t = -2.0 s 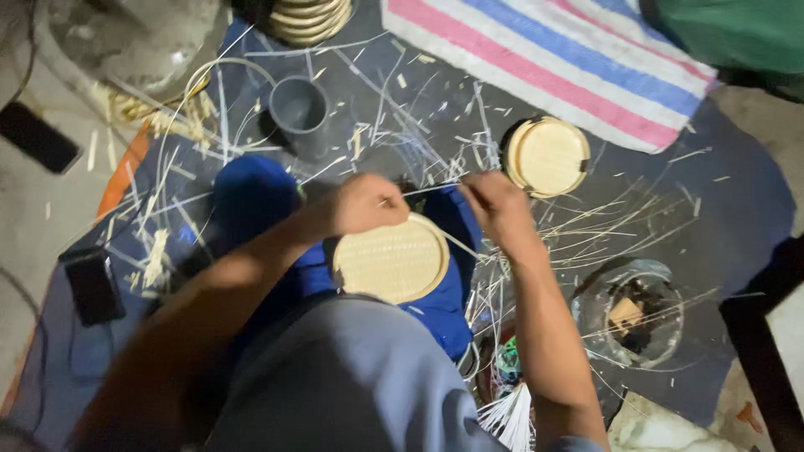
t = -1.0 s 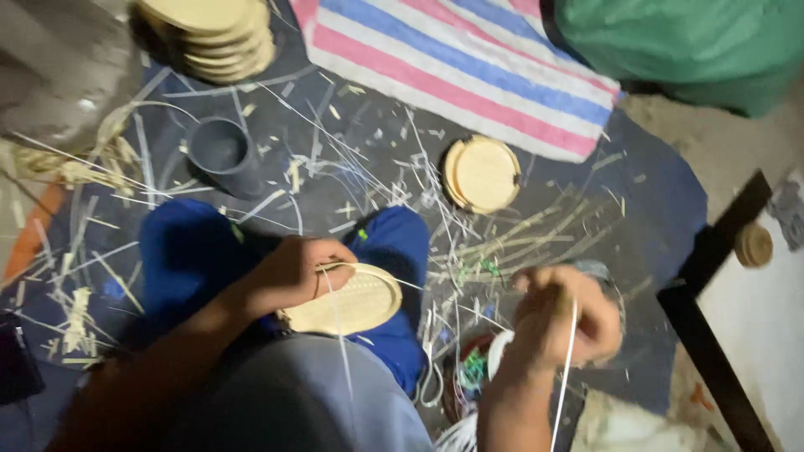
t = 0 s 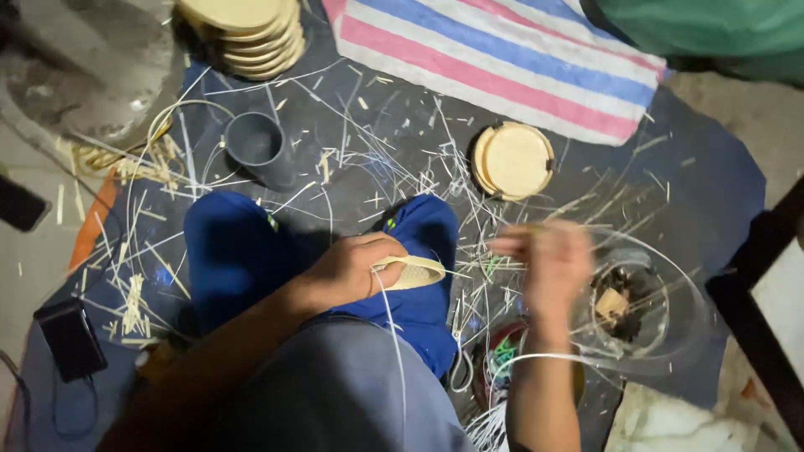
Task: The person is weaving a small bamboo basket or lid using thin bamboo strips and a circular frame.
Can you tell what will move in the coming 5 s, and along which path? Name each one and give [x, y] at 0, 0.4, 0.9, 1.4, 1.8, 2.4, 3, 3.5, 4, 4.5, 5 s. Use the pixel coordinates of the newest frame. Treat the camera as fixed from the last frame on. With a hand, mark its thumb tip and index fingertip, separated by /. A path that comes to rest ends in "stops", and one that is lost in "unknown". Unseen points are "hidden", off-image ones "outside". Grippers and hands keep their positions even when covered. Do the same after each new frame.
round woven bamboo tray: [400, 272] [402, 271] [402, 271] [404, 272] [395, 270] [398, 264] [400, 259] [393, 257] [323, 180] [402, 275] [409, 277]
long white binding strip: [590, 359] [585, 255] [581, 257] [560, 224] [497, 205] [547, 243] [474, 244] [407, 295] [467, 247] [519, 292] [472, 277]
small wooden-handled awl: [518, 231] [440, 230] [440, 230] [419, 238] hidden hidden hidden hidden hidden [473, 256] [445, 248]
left hand: [400, 266]/[403, 252] [398, 268]/[401, 253] [397, 267]/[400, 254] [400, 270]/[403, 255] [396, 265]/[400, 251] [389, 257]/[392, 243] [394, 256]/[396, 245] [390, 249]/[391, 238] [273, 137]/[275, 129] [404, 267]/[406, 250] [403, 275]/[408, 257]
right hand: [541, 224]/[539, 222] [439, 237]/[435, 238] [441, 234]/[437, 234] [424, 235]/[422, 238] [418, 248]/[417, 244] [396, 273]/[396, 271] [393, 261]/[403, 259] [398, 268]/[402, 258] [720, 370]/[715, 365] [499, 258]/[501, 249] [454, 242]/[452, 241]

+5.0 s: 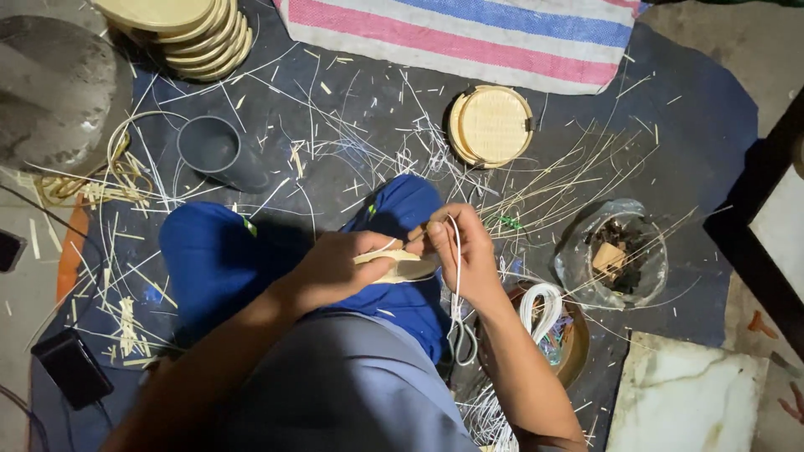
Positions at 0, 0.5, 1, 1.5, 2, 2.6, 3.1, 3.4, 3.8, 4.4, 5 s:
round woven bamboo tray: [394, 265] [393, 267] [393, 267] [394, 267] [375, 252] [368, 252] [292, 188] [327, 220] [377, 278] [372, 281] [333, 251]
long white binding strip: [457, 257] [451, 257] [454, 258] [440, 264] [397, 202] [410, 202] [515, 237] [393, 270] [422, 334] [415, 330] [481, 197]
left hand: [387, 264]/[392, 245] [391, 266]/[397, 246] [392, 267]/[402, 250] [393, 270]/[401, 252] [377, 239]/[380, 222] [364, 224]/[364, 214] [242, 147]/[242, 141] [311, 183]/[314, 176] [394, 262]/[385, 224] [393, 257]/[398, 192] [327, 188]/[330, 181]
right hand: [432, 224]/[431, 223] [434, 223]/[434, 223] [432, 223]/[432, 221] [420, 236]/[418, 236] [444, 241]/[440, 232] [383, 251]/[390, 250] [746, 316]/[732, 294] [746, 283]/[729, 258] [414, 215]/[415, 197] [391, 265]/[374, 229] [650, 212]/[648, 203]

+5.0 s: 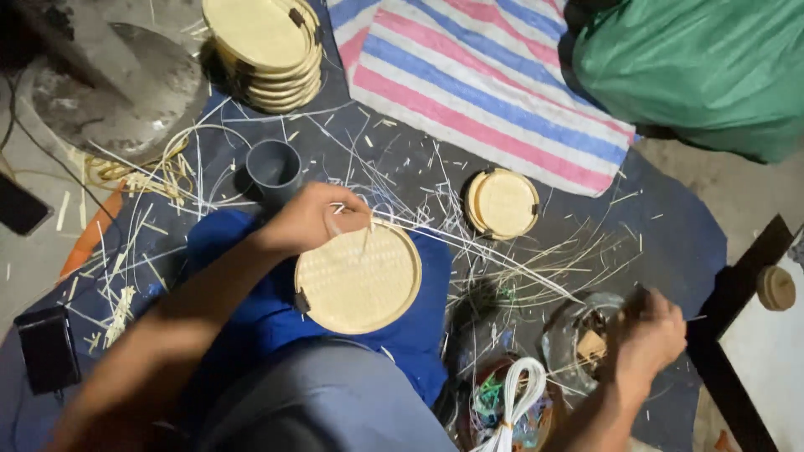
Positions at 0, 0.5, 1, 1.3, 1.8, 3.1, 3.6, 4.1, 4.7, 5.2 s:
round woven bamboo tray: [358, 275] [365, 296] [368, 296] [371, 296] [369, 297] [368, 294] [365, 292] [372, 299] [394, 314] [382, 257]
long white binding strip: [490, 255] [406, 247] [417, 247] [412, 244] [401, 248] [399, 224] [417, 274] [440, 273] [446, 277] [462, 256]
left hand: [367, 220]/[369, 216] [379, 241]/[377, 238] [384, 243]/[383, 241] [386, 243]/[385, 244] [388, 245]/[387, 244] [382, 240]/[391, 239] [382, 238]/[388, 236] [392, 254]/[396, 243] [389, 300]/[376, 300] [394, 286]/[394, 282]
right hand: [627, 295]/[626, 287] [404, 270]/[408, 272] [410, 262]/[405, 264] [432, 261]/[421, 245] [401, 249]/[404, 254] [396, 270]/[397, 254] [404, 310]/[399, 308] [407, 264]/[400, 243] [422, 293]/[418, 297] [422, 297]/[419, 283]

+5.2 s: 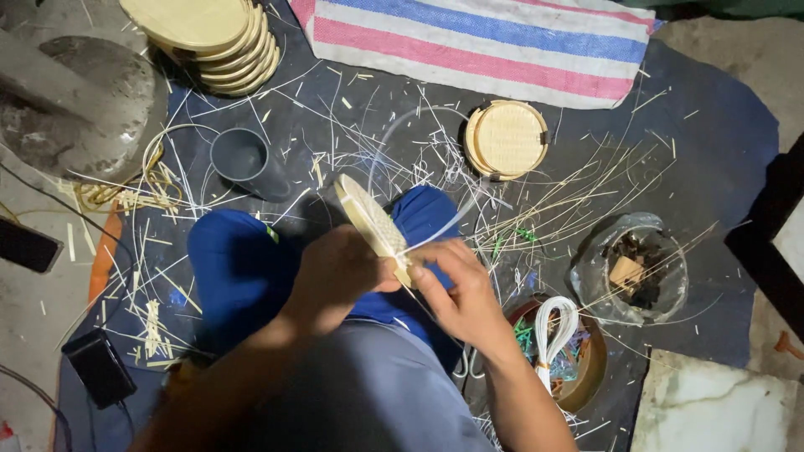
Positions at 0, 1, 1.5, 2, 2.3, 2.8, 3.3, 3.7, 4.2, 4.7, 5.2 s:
round woven bamboo tray: [373, 230] [334, 212] [356, 222] [385, 252] [392, 255] [394, 270] [395, 272] [390, 272] [388, 275] [382, 271] [382, 275]
long white binding strip: [460, 213] [422, 257] [396, 253] [421, 336] [412, 217] [450, 181] [409, 200] [403, 208] [399, 211] [434, 214] [453, 214]
left hand: [389, 260]/[394, 252] [340, 239]/[334, 227] [364, 251]/[364, 236] [378, 277]/[378, 259] [371, 234]/[365, 220] [361, 234]/[373, 214] [375, 216]/[385, 213] [372, 214]/[388, 208] [379, 212]/[391, 207] [373, 231]/[377, 228] [370, 237]/[374, 229]
right hand: [420, 268]/[416, 253] [688, 267]/[686, 258] [387, 264]/[391, 261] [399, 282]/[402, 281] [452, 276]/[452, 258] [447, 224]/[437, 217] [430, 196]/[430, 173] [425, 209]/[426, 205] [417, 215]/[412, 209] [400, 232]/[386, 234] [392, 236]/[388, 250]

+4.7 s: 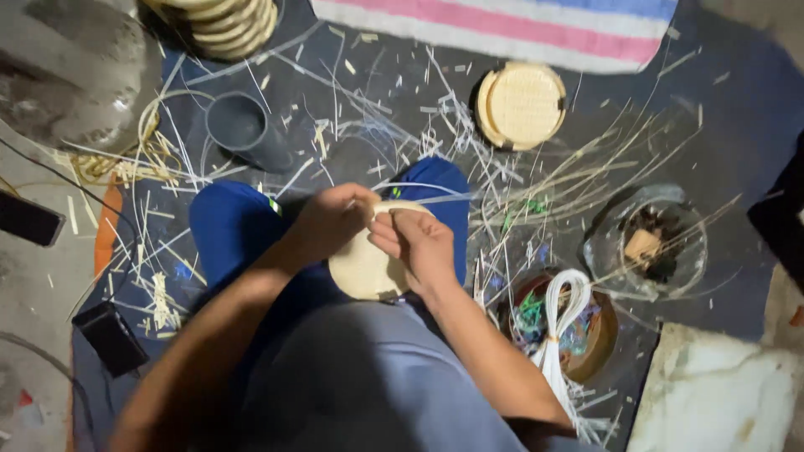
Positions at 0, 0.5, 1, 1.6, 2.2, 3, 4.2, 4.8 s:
round woven bamboo tray: [379, 252] [379, 257] [375, 258] [375, 261] [378, 260] [388, 255] [385, 281] [388, 275]
long white binding strip: [433, 193] [453, 193] [427, 195] [425, 201] [445, 205] [393, 202] [477, 276] [511, 238]
left hand: [370, 212]/[374, 208] [366, 218]/[371, 210] [362, 221]/[369, 219] [365, 224]/[374, 216] [373, 214]/[373, 213] [387, 208]/[390, 206] [388, 267]/[390, 252] [396, 245]/[398, 235]
right hand: [398, 212]/[384, 214] [389, 216]/[385, 231] [389, 215]/[382, 223] [388, 219]/[372, 220] [389, 214]/[379, 221] [402, 202]/[403, 204] [552, 366]/[547, 350] [496, 152]/[493, 152]

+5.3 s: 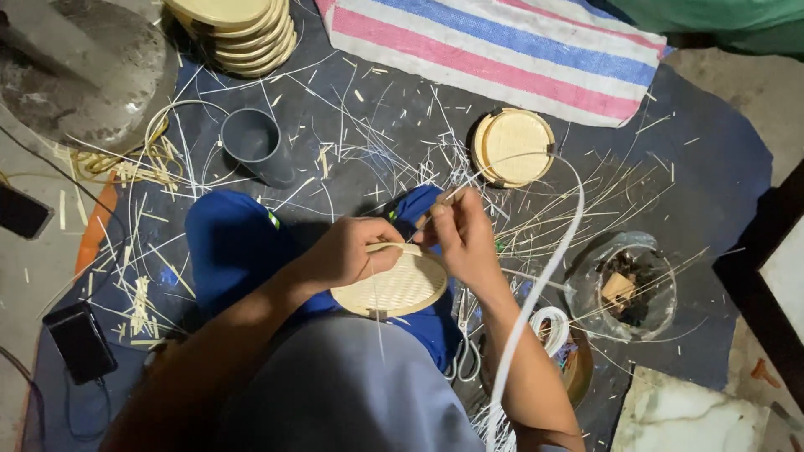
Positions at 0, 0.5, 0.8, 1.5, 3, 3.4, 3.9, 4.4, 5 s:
round woven bamboo tray: [389, 280] [393, 280] [388, 280] [381, 274] [386, 277] [385, 277] [380, 271] [387, 255] [341, 218]
long white binding strip: [560, 251] [599, 231] [572, 265] [579, 328] [473, 283] [468, 284] [443, 284] [442, 222] [553, 270]
small wooden-handled awl: [435, 208] [428, 209] hidden hidden [440, 231] [439, 228] hidden hidden hidden
left hand: [398, 255]/[399, 246] [403, 256]/[404, 246] [399, 251]/[397, 240] [381, 238]/[387, 229] [396, 260]/[402, 242] [396, 262]/[404, 242] [393, 246]/[400, 236] [379, 214]/[384, 207] [315, 167]/[318, 165]
right hand: [436, 207]/[438, 206] [429, 208]/[428, 206] [406, 233]/[407, 233] [386, 263]/[396, 265] [450, 229]/[451, 223] [441, 224]/[442, 220] [431, 234]/[429, 222] [391, 237]/[402, 231] [733, 349]/[738, 339]

